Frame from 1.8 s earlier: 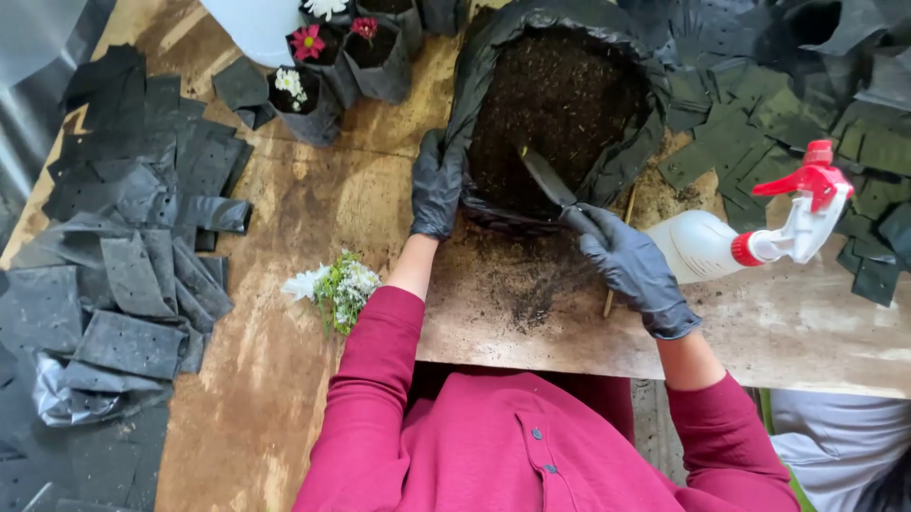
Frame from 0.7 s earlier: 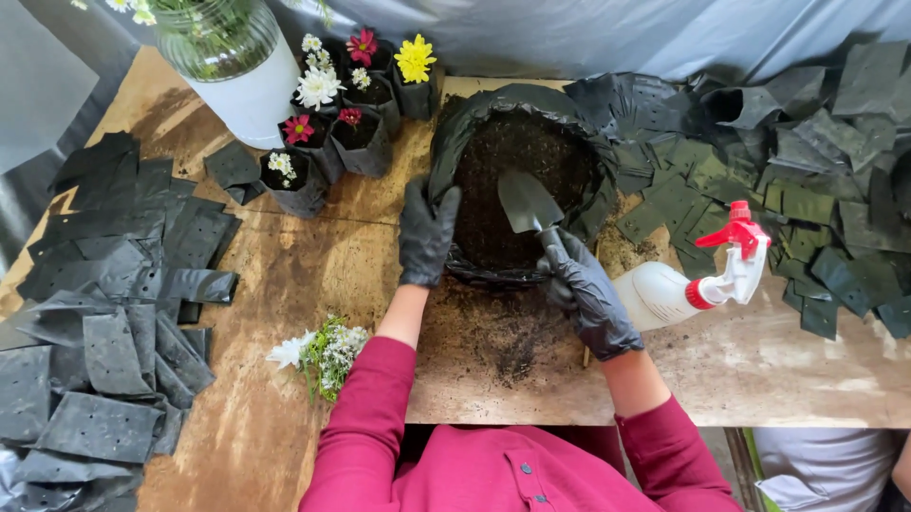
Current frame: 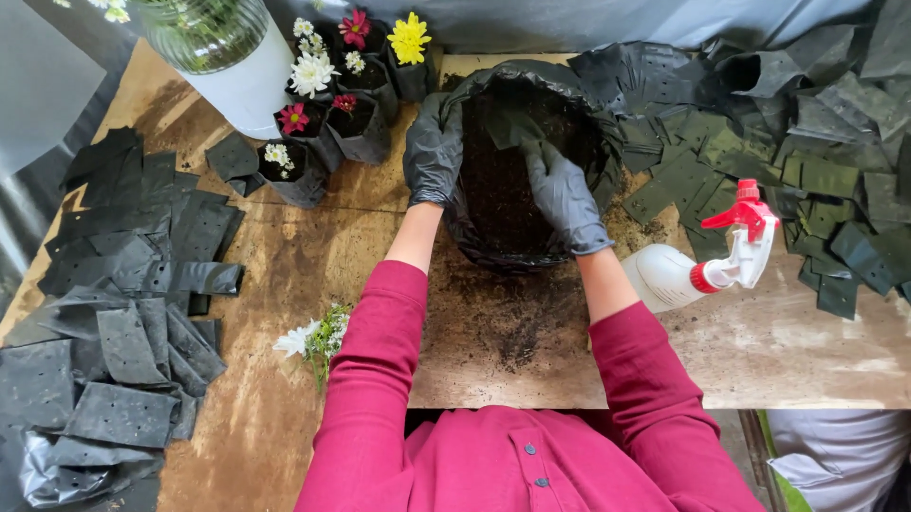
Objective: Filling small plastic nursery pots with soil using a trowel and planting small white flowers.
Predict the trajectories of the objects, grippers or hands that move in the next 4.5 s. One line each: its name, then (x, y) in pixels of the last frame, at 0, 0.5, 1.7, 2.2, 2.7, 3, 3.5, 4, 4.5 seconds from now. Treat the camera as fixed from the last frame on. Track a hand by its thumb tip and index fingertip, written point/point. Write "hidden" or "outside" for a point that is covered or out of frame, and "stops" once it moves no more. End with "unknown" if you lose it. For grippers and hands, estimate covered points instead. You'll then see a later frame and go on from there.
dark metal hand trowel: (527, 145) (499, 180) (499, 180) (538, 175) (546, 172) (580, 132) (596, 126) (548, 130) (516, 183)
left hand: (457, 100)/(447, 96) (423, 190)/(401, 162) (369, 371)/(361, 360) (457, 198)/(431, 177) (451, 216)/(418, 188) (452, 203)/(433, 190) (452, 203)/(432, 188) (451, 194)/(425, 181) (443, 205)/(421, 193)
right hand: (523, 145)/(531, 137) (649, 314)/(643, 317) (688, 303)/(704, 289) (548, 207)/(554, 167) (558, 171)/(558, 171) (590, 132)/(589, 123) (609, 134)/(610, 124) (566, 139)/(570, 127) (564, 221)/(567, 167)

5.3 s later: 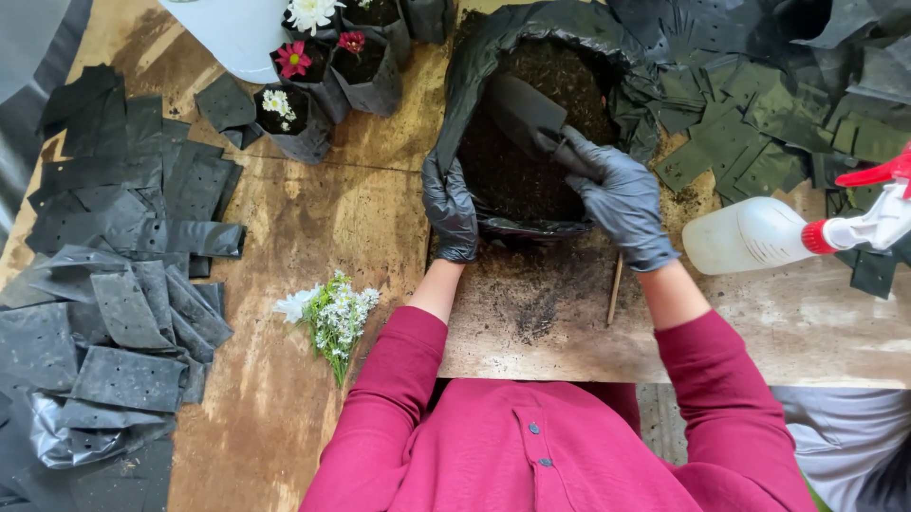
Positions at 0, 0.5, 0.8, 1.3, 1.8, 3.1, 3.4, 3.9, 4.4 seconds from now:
dark metal hand trowel: (552, 137) (539, 219) (542, 152) (539, 220) (543, 157) (568, 123) (589, 197) (580, 150) (602, 211)
left hand: (452, 161)/(434, 151) (452, 166)/(434, 154) (451, 163)/(433, 152) (454, 165)/(438, 152) (452, 160)/(441, 148) (585, 259)/(583, 210) (577, 245)/(581, 231) (588, 253)/(573, 254) (555, 248)/(590, 233)
right hand: (568, 177)/(565, 128) (575, 246)/(552, 218) (556, 189)/(549, 157) (558, 248)/(543, 216) (566, 189)/(556, 157) (597, 156)/(594, 125) (613, 208)/(602, 188) (602, 152)/(595, 136) (629, 219)/(615, 201)

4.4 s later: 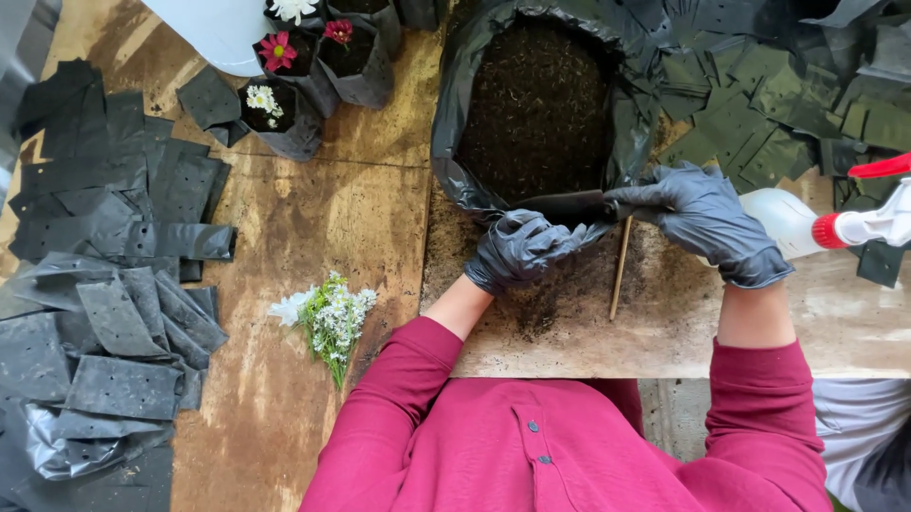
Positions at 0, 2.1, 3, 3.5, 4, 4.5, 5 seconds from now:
dark metal hand trowel: (598, 205) (596, 84) (603, 104) stops
small black plastic nursery bag: hidden hidden hidden (60, 319) (515, 279) (542, 271) (547, 276)
left hand: (550, 244)/(585, 229) (556, 242)/(595, 235) (247, 233)/(216, 226) (85, 299)/(84, 298) (523, 275)/(527, 262) (520, 243)/(527, 226) (497, 230)/(503, 225)
right hand: (626, 213)/(611, 193) (597, 100)/(617, 74) (649, 280)/(649, 262) (659, 298)/(654, 277) (528, 291)/(541, 261) (569, 284)/(570, 287) (594, 291)/(592, 276)

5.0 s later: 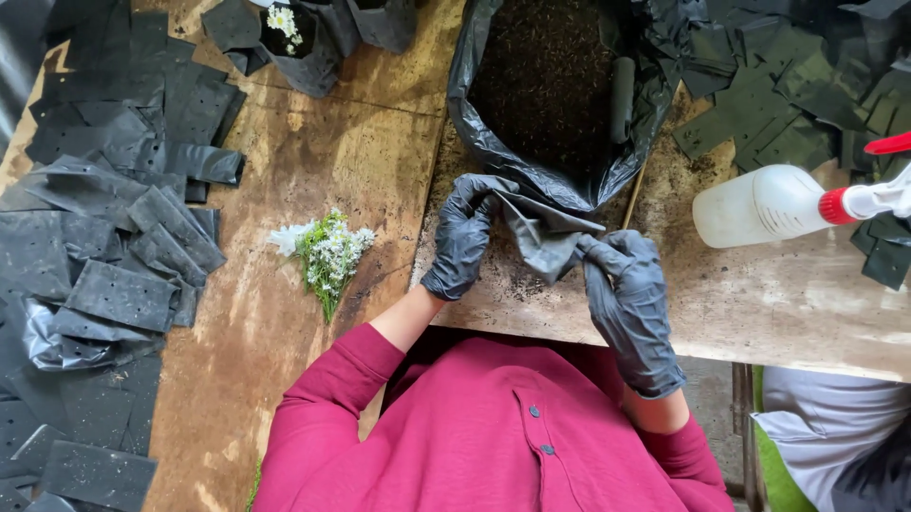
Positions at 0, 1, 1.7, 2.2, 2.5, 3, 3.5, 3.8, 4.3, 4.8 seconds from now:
dark metal hand trowel: (622, 74) (622, 74) (641, 66) (648, 174) (612, 165) (605, 139) (627, 142) (643, 179) (581, 195) (623, 167)
small black plastic nursery bag: (545, 235) (535, 229) (491, 221) (491, 226) (494, 223) (492, 210) (499, 187) (498, 183) (496, 191) (486, 197)
left hand: (501, 186)/(507, 181) (495, 186)/(505, 181) (464, 188)/(494, 188) (462, 195)/(491, 193) (473, 207)/(487, 187) (466, 192)/(477, 173) (446, 180)/(479, 179) (451, 184)/(474, 171) (456, 185)/(482, 172) (442, 190)/(466, 178)
right hand: (589, 252)/(589, 237) (527, 243)/(521, 214) (639, 74)/(651, 56) (693, 155)/(697, 159) (645, 152)/(648, 153) (639, 148)/(650, 143) (680, 154)/(687, 152) (723, 199)/(725, 188) (616, 217)/(621, 193) (676, 152)/(682, 148)

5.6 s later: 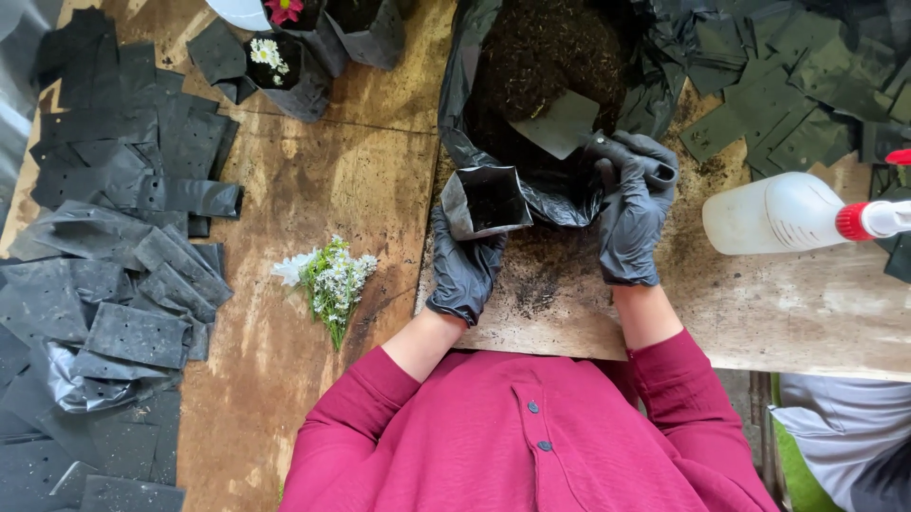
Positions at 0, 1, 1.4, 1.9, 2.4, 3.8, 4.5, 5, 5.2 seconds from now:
dark metal hand trowel: (584, 137) (632, 188) (633, 129) (636, 150) stops
small black plastic nursery bag: (485, 203) (494, 194) (509, 202) (544, 227) (546, 240) (527, 261) (533, 256) (539, 254) (540, 255)
thin wooden stick: (624, 244) (624, 244) (624, 244) (624, 244) (624, 244) (565, 260) (596, 260) (586, 248) (586, 243)
left hand: (436, 199)/(466, 198) (450, 204)/(471, 188) (466, 194)/(484, 203) (497, 229)/(499, 203) (530, 258)/(534, 228) (509, 290)/(500, 266) (517, 286)/(511, 265) (522, 288)/(525, 272) (523, 288)/(529, 274)
right hand: (631, 145)/(640, 143) (651, 257)/(665, 235) (621, 156)/(628, 120) (566, 266)/(566, 256) (649, 268)/(619, 257) (563, 271)/(558, 266) (597, 266)/(593, 261) (585, 268)/(583, 249) (587, 254)/(581, 246)

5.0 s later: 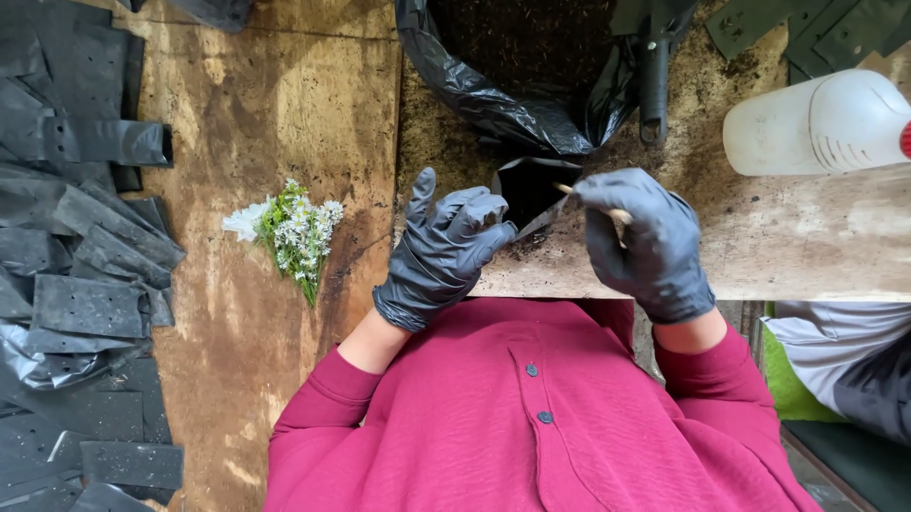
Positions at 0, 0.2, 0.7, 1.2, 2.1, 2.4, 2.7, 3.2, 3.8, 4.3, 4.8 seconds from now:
small black plastic nursery bag: (532, 198) (534, 198) (534, 195) (537, 207) (526, 218) (526, 219) (520, 217) (514, 196) (500, 207) (508, 194) (506, 198)
thin wooden stick: (592, 203) (592, 197) (605, 204) (603, 242) (582, 240) (588, 249) (558, 231) (576, 214) (580, 224) (569, 221) (741, 277)
left hand: (513, 239)/(516, 220) (514, 238)/(521, 221) (527, 245)/(529, 217) (525, 262)/(534, 226) (520, 258)/(515, 240) (497, 255)/(504, 230) (503, 252)/(501, 225) (515, 251)/(514, 223) (506, 243)/(501, 223) (505, 250)/(487, 211) (496, 249)/(460, 174)
right hand: (587, 217)/(586, 195) (591, 201)/(584, 191) (597, 192)/(596, 193) (595, 214)/(598, 211) (569, 219)/(568, 217) (580, 223)/(572, 221) (544, 207)/(550, 213) (569, 199)/(567, 199) (561, 199)/(562, 198) (560, 201)/(552, 203) (813, 329)/(748, 267)

